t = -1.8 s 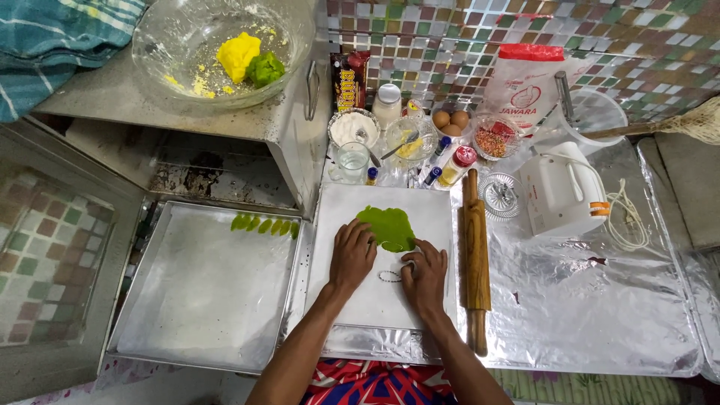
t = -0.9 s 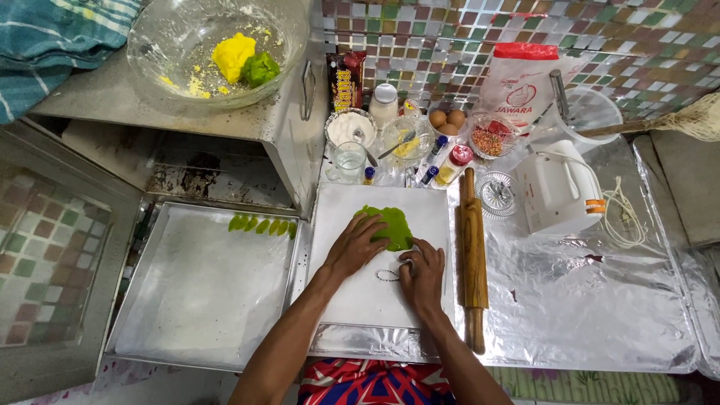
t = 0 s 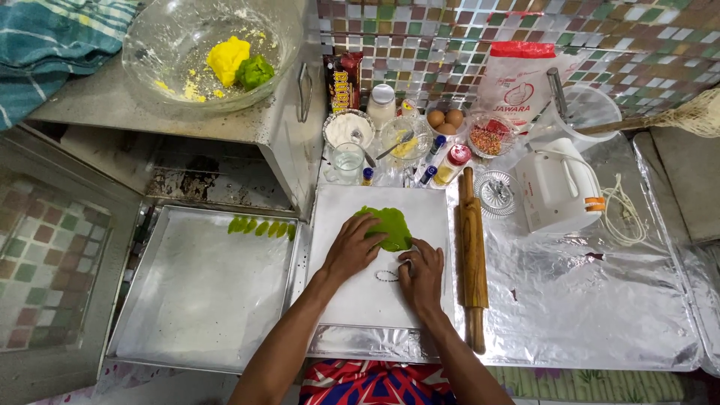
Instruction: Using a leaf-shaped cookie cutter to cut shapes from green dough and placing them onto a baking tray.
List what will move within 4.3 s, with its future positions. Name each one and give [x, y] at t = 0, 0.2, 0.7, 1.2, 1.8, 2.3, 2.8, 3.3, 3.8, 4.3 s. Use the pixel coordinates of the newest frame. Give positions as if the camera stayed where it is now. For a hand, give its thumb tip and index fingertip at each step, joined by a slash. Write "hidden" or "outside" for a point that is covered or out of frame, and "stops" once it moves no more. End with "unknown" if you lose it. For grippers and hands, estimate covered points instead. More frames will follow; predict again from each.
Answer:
green dough leaf: [389, 245] [389, 245] hidden hidden [389, 246] [388, 242] [386, 237] [394, 240] [404, 252] [394, 241]
left hand: [378, 245]/[383, 237] [381, 244]/[383, 243] [388, 247]/[388, 248] [386, 245]/[387, 229] [392, 249]/[391, 243] [387, 243]/[391, 240] [383, 236]/[386, 231] [392, 243]/[394, 231] [402, 259]/[404, 250] [392, 240]/[391, 235]
right hand: [407, 264]/[401, 261] [407, 264]/[402, 262] [407, 263]/[402, 262] [407, 263]/[402, 259] [404, 263]/[397, 252] [405, 264]/[395, 249] [402, 265]/[393, 250] [401, 258]/[402, 246] [413, 251]/[412, 251] [417, 251]/[413, 253]

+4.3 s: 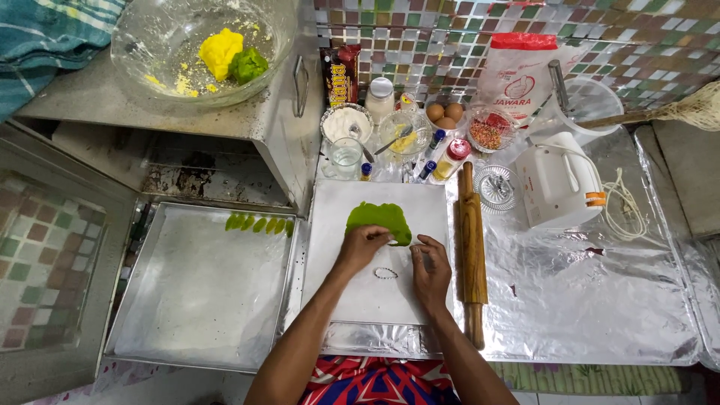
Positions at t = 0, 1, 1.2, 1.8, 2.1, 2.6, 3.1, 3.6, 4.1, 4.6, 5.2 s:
green dough leaf: [393, 237] [244, 220] [226, 220] stops
left hand: [391, 236]/[390, 231] [244, 217]/[242, 215] [225, 218]/[223, 214] [220, 218]/[220, 216] [219, 216]/[221, 217] [217, 217]/[215, 220] [216, 217]/[215, 224] [216, 219]/[216, 219] [220, 222]/[225, 218] [217, 224]/[216, 234] [251, 205]/[247, 216]
right hand: [416, 248]/[413, 249] [414, 248]/[410, 249] [415, 248]/[410, 249] [415, 248]/[410, 249] [415, 247]/[410, 249] [415, 247]/[410, 249] [414, 247]/[409, 249] [414, 248]/[409, 249] [414, 247]/[409, 249] [412, 248]/[408, 249] [382, 270]/[390, 267]

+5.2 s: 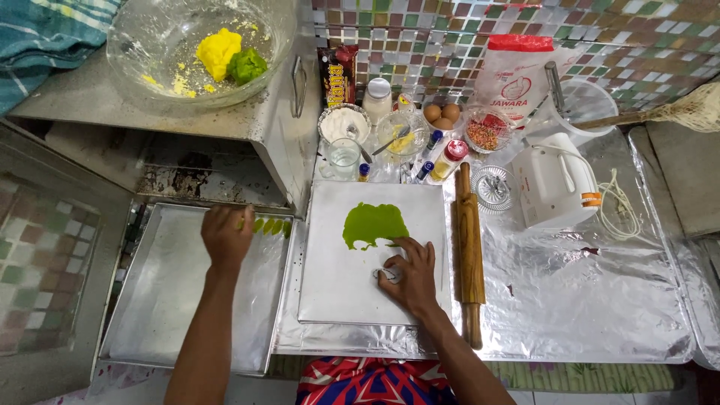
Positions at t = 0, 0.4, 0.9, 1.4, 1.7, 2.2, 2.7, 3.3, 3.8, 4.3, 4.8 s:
leaf-shaped metal cookie cutter: [385, 273] [384, 266] [388, 258] [387, 243] [391, 240] [396, 237] [396, 237] [395, 237] [396, 235] [394, 234] [388, 234]
left hand: [248, 206]/[243, 217] [327, 235]/[327, 238] [384, 269]/[389, 254] [393, 244]/[390, 232] [392, 240]/[396, 230] [386, 233]/[396, 225] [386, 230]/[395, 226] [387, 229]/[392, 226] [387, 230]/[388, 227] [381, 233]/[390, 227] [391, 238]/[392, 227]
right hand: [380, 271]/[387, 268] [389, 263]/[392, 265] [395, 258]/[396, 260] [411, 251]/[408, 245] [412, 254]/[412, 236] stops

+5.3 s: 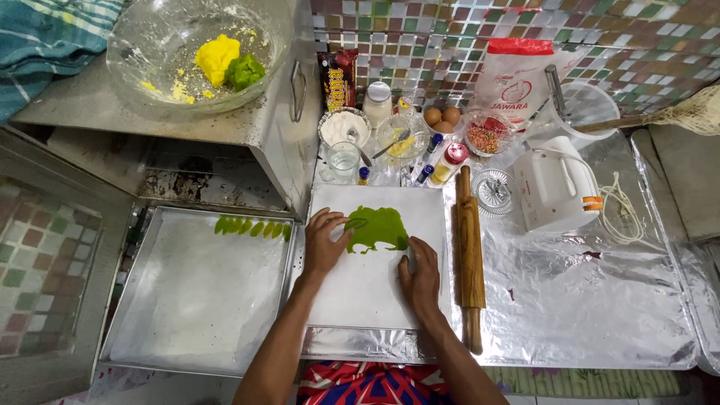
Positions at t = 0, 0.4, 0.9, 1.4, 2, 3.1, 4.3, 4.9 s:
leaf-shaped metal cookie cutter: [357, 223] [350, 236] [349, 238] stops
left hand: [351, 230]/[348, 220] [350, 246]/[343, 239] [344, 245]/[349, 233] [337, 244]/[348, 234] [346, 245]/[349, 235] [346, 245]/[350, 237] [345, 242]/[345, 235] [344, 240]/[329, 218]
right hand: [407, 258]/[408, 240] [406, 258]/[407, 240] [405, 259]/[407, 241] [406, 259]/[407, 241] [406, 259]/[406, 241] [373, 253]/[370, 233] [355, 258]/[353, 233] [360, 259]/[353, 236]

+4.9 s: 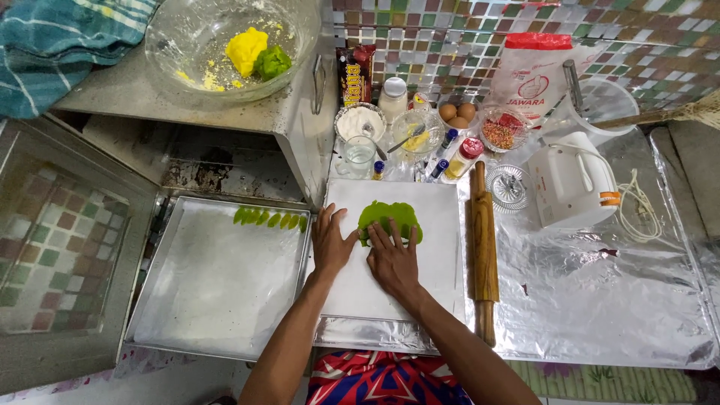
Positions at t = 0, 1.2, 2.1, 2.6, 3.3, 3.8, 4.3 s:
left hand: [360, 232]/[345, 210] [359, 230]/[343, 208] [360, 230]/[343, 207] [359, 230]/[343, 208] [357, 224]/[342, 207] [349, 231]/[354, 220] [350, 232]/[354, 228]
right hand: [375, 250]/[369, 227] [376, 251]/[369, 228] [375, 250]/[369, 227] [375, 250]/[369, 228] [377, 248]/[368, 229] [381, 248]/[377, 244] [381, 248]/[377, 242]

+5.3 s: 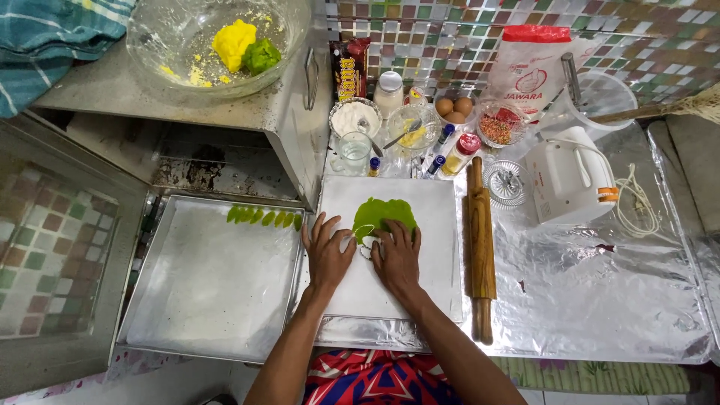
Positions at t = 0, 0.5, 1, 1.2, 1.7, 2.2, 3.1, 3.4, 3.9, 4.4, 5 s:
left hand: [352, 238]/[350, 235] [363, 242]/[354, 237] [362, 241]/[358, 242] [365, 244]/[355, 240] [364, 240]/[358, 238] [370, 238]/[368, 237] [366, 235]/[362, 226] [369, 233]/[364, 227] [366, 229]/[363, 230] [359, 221]/[355, 211] [349, 224]/[353, 220]

